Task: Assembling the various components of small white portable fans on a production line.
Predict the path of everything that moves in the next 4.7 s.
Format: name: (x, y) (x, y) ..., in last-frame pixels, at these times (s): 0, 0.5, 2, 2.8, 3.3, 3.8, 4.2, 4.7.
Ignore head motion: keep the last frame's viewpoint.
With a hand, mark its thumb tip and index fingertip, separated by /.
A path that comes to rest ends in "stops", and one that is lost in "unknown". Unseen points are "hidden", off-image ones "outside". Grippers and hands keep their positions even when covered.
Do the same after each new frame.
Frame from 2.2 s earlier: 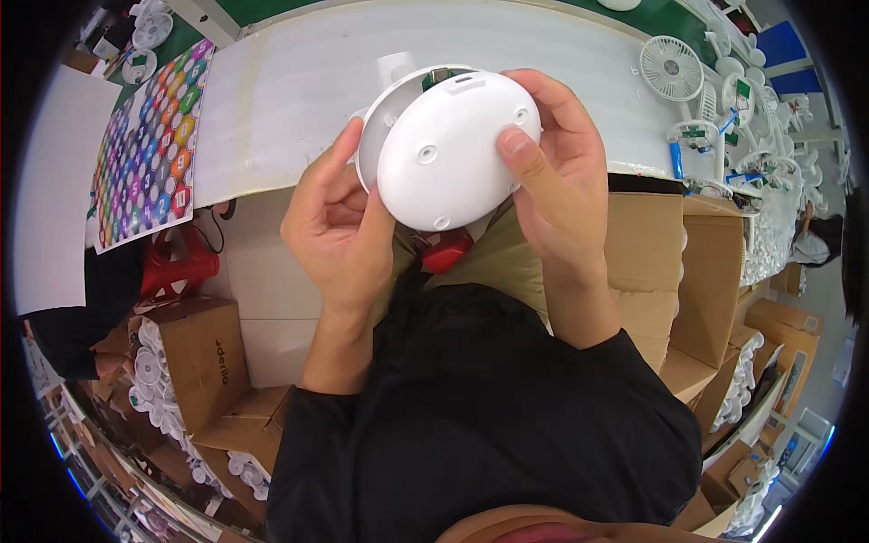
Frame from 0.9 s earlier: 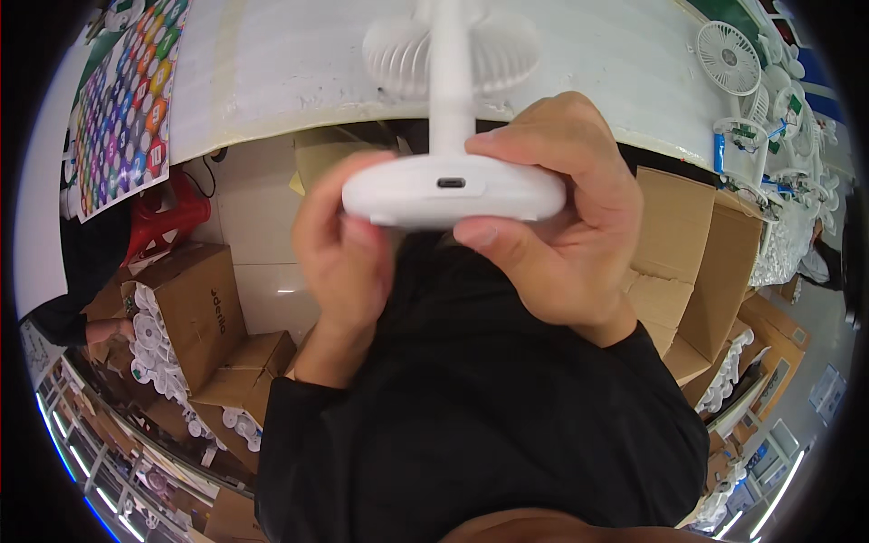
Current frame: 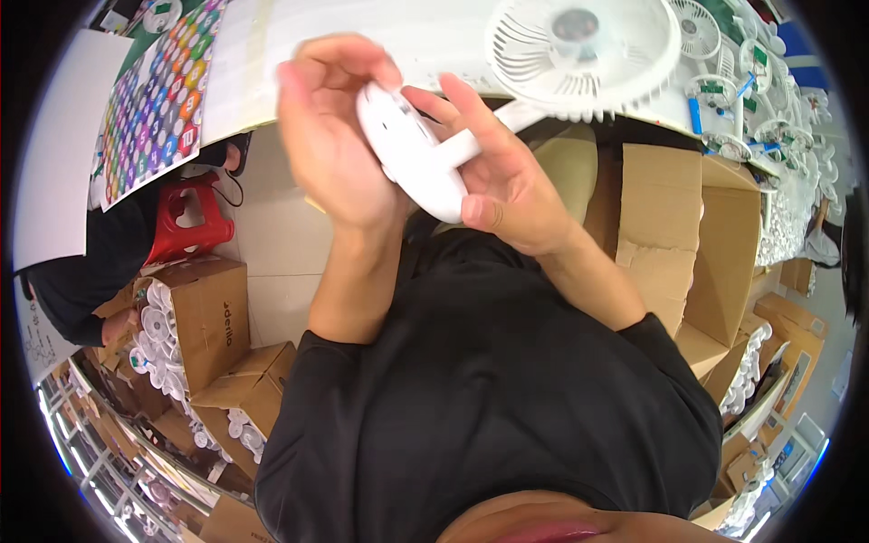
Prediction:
small white portable fan: (502, 122) (518, 144) outside outside stops
white round base cover: (394, 160) (417, 217) (444, 36) outside stops
small white portable fan: hidden hidden outside outside outside outside (502, 28) (454, 58)
blue cylindrical battery: hidden hidden outside outside outside (545, 34) (514, 145) (490, 154)
left hand: (292, 69)/(373, 81) (312, 143)/(418, 151) outside (427, 46)/(424, 44) (416, 11)/outside (502, 79)/(485, 33) (451, 54)/(434, 31) (426, 53)/(413, 33)
right hand: (444, 204)/(419, 87) (443, 249)/(410, 114) (462, 87)/(440, 33) outside outside (568, 69)/(558, 22) (533, 76)/(568, 3) (469, 38)/(451, 24)

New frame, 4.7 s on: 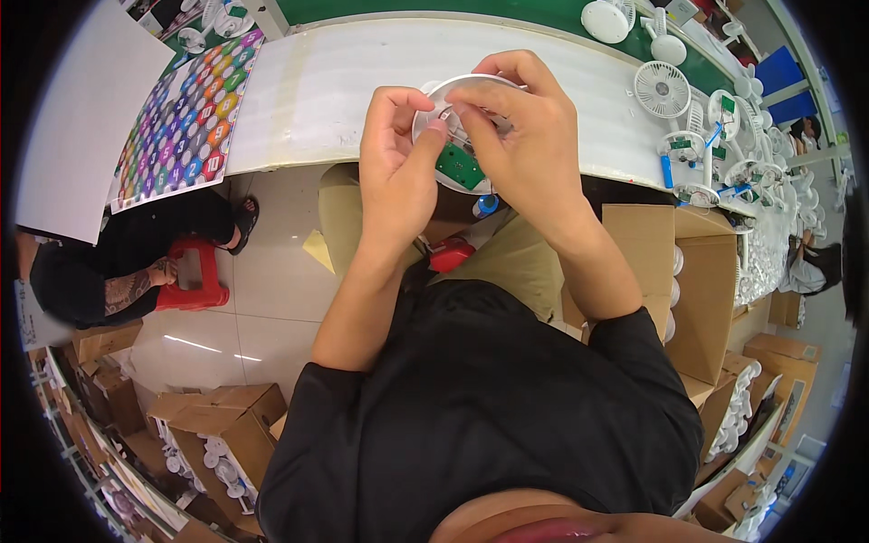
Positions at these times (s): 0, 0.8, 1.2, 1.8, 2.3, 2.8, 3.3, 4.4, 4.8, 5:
small white portable fan: (466, 136) (477, 122) (510, 100) (512, 98) (494, 90) (493, 75) (491, 83) (313, 58) (329, 64) (330, 66)
blue cylindrical battery: (485, 206) (512, 187) (535, 171) (517, 111) (496, 96) (489, 79) (474, 79) (286, 33) (303, 33) (306, 39)
small stack of white base covers: hidden hidden hidden hidden hidden hidden (717, 325) (654, 318) stops
left hand: (441, 126)/(433, 109) (440, 129)/(443, 112) (459, 109)/(462, 98) (454, 114)/(460, 107) (462, 109)/(454, 105) (458, 96)/(446, 89) (438, 90)/(431, 67) (314, 46)/(312, 32) (343, 56)/(341, 39) (344, 66)/(343, 47)
right hand: (473, 116)/(461, 104) (485, 93)/(470, 80) (533, 177)/(545, 155) (537, 120)/(535, 102) (528, 107)/(527, 89) (524, 90)/(518, 68) (518, 105)/(512, 81) (659, 320)/(659, 340) (658, 324)/(651, 347) (661, 321)/(657, 340)

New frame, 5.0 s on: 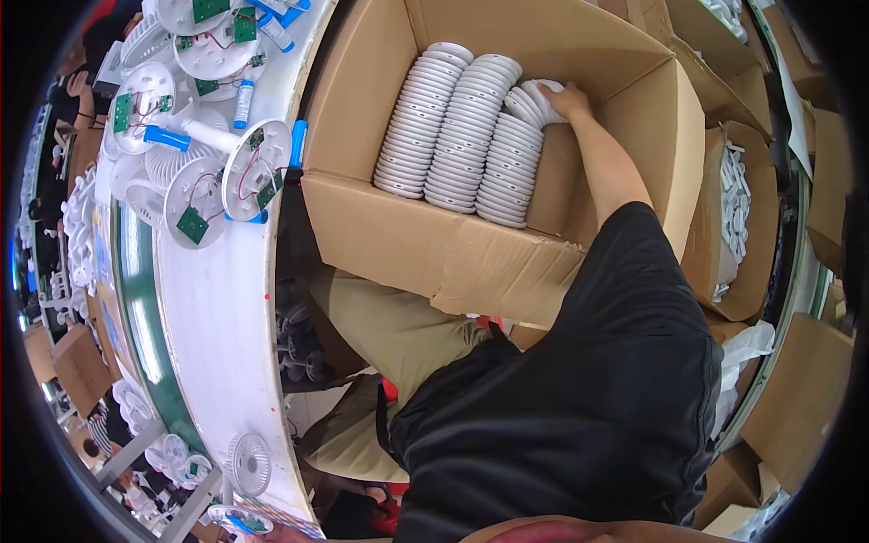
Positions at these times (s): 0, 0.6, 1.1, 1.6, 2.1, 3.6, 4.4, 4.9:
small white portable fan: (246, 494) (243, 489) (234, 492) (230, 511) (238, 498) (252, 506) (254, 506) (252, 517)
blue cylindrical battery: (239, 523) (241, 502) (234, 493) (231, 511) (238, 497) (254, 506) (260, 506) hidden
small stack of white base covers: (535, 103) (575, 114) (516, 51) (194, 317) (209, 340) (201, 342) stops
white round base cover: hidden hidden hidden hidden hidden (266, 393) (264, 512) (263, 518)
left hand: (252, 523)/(239, 513) (255, 522)/(246, 519) (257, 503)/(243, 505) (251, 509)/(241, 516) (258, 497)/(248, 501) (271, 518)/(256, 518) (278, 515)/(260, 518) (286, 518)/(264, 519)
right hand: (541, 85)/(570, 90) (564, 100)/(564, 81) (511, 33)/outside (177, 300)/(166, 270) (206, 334)/(178, 317) (263, 389)/(228, 372) (261, 513)/(230, 504) (254, 519)/(228, 509)

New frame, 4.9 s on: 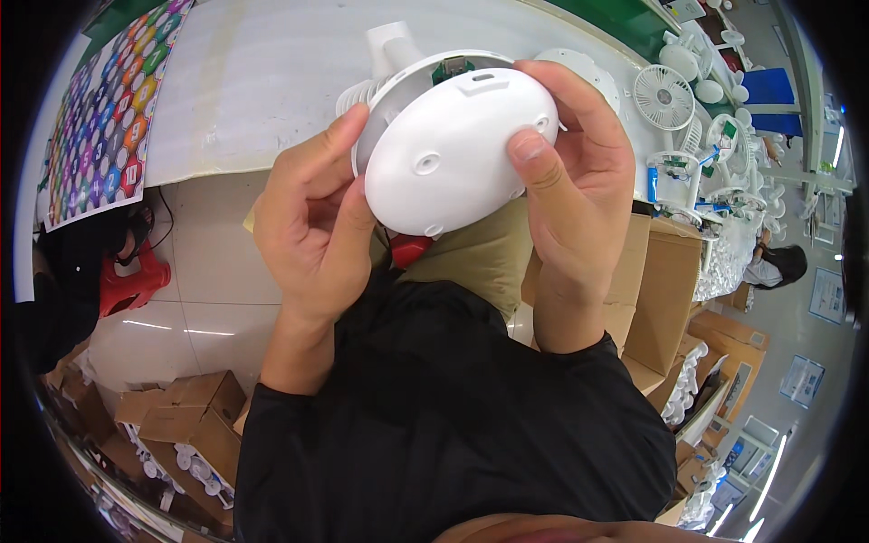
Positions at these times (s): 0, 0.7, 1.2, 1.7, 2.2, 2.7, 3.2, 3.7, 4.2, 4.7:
small white portable fan: (401, 92) (410, 131) (414, 158) (452, 175) (518, 301) (510, 319) (519, 322) (532, 346) (534, 394) (529, 261)
white round base cover: (459, 152) (434, 209) (432, 235) (368, 231) (400, 317) (387, 337) (369, 321) (381, 336) (397, 356) (376, 300)
left hand: (368, 184)/(344, 114) (392, 229)/(363, 159) (391, 254)/(385, 195) (248, 142)/(326, 167) (415, 422)/(439, 315) (340, 352)/(427, 336) (283, 284)/(407, 289) (331, 363)/(440, 339) (317, 465)/(446, 358) (344, 247)/(392, 279)
right hand: (506, 146)/(521, 70) (455, 218)/(470, 126) (429, 270)/(430, 173) (415, 269)/(425, 189) (440, 353)/(390, 242) (435, 375)/(391, 238) (429, 397)/(399, 227) (428, 409)/(407, 227) (428, 414)/(459, 295) (391, 359)/(352, 221)

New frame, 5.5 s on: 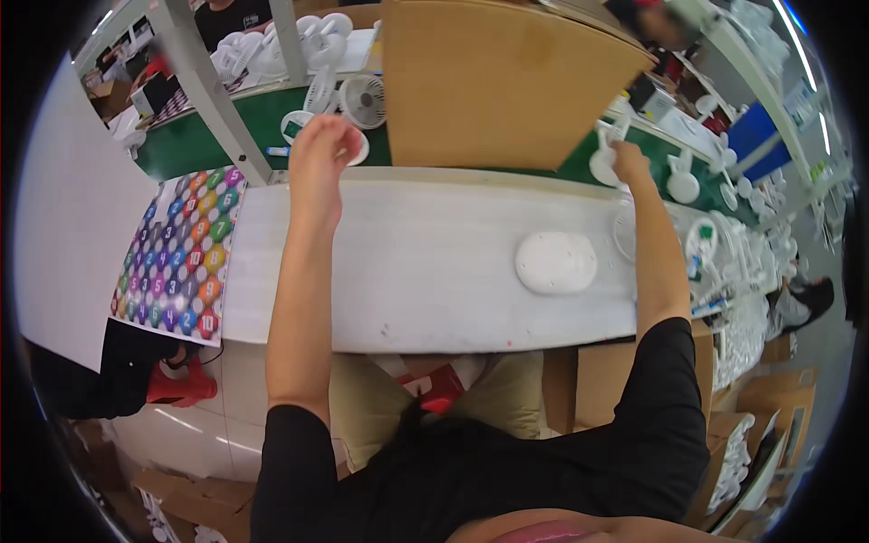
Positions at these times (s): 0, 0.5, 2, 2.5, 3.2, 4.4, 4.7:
small white portable fan: (610, 152) (640, 125) stops
white round base cover: (607, 167) (626, 151) (626, 151) (626, 151) (626, 151) (626, 151) hidden
large taped cardboard box: (496, 88) (494, 72) (496, 134) (480, 164) (450, 189) (442, 191) (430, 237)
left hand: (337, 128)/(345, 126) outside (296, 55)/(325, 63) (273, 84)/(300, 92) (220, 167)/(251, 170) outside/(408, 7) outside/(388, 2)
right hand: (619, 167)/(616, 149) (528, 259)/(531, 237) (578, 170)/(561, 170) (592, 138)/(571, 128) (560, 264)/(533, 253) (608, 457)/(598, 395) (622, 526)/(630, 480)

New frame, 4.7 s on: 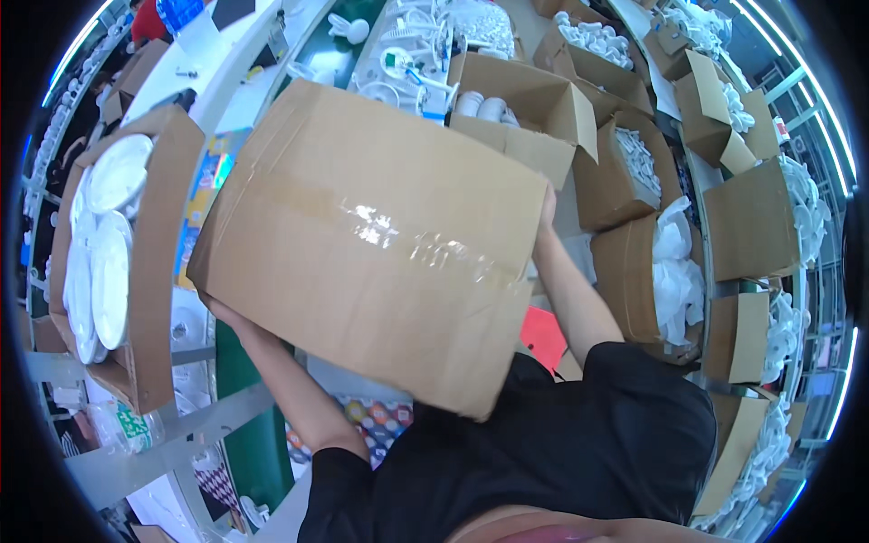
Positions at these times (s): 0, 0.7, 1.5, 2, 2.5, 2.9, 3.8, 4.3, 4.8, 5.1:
large taped cardboard box: (373, 244) (480, 285) (541, 250) (498, 229) (494, 222) (491, 223) (483, 227) (440, 221) (437, 224) (437, 228)
open cardboard box of fans: hidden hidden (399, 248) (399, 248) (399, 248) (389, 261) (374, 296) (368, 288) (371, 270) (380, 271)
left hand: (207, 271)/(212, 252) (356, 281)/(369, 287) (471, 234)/(475, 245) (461, 219)/(453, 220) (458, 224)/(442, 210) (407, 272)/(389, 277) (417, 350)/(411, 355) (406, 332)/(400, 334) (368, 233)/(355, 229) (394, 266)/(392, 265)
right hand: (539, 170)/(517, 163) (599, 242)/(579, 248) (630, 228)/(619, 236) (550, 229)/(553, 237) (545, 224)/(547, 232) (544, 223)/(548, 232) (545, 206)/(538, 208) (494, 191)/(486, 193) (479, 198)/(493, 193) (489, 188)/(489, 188)

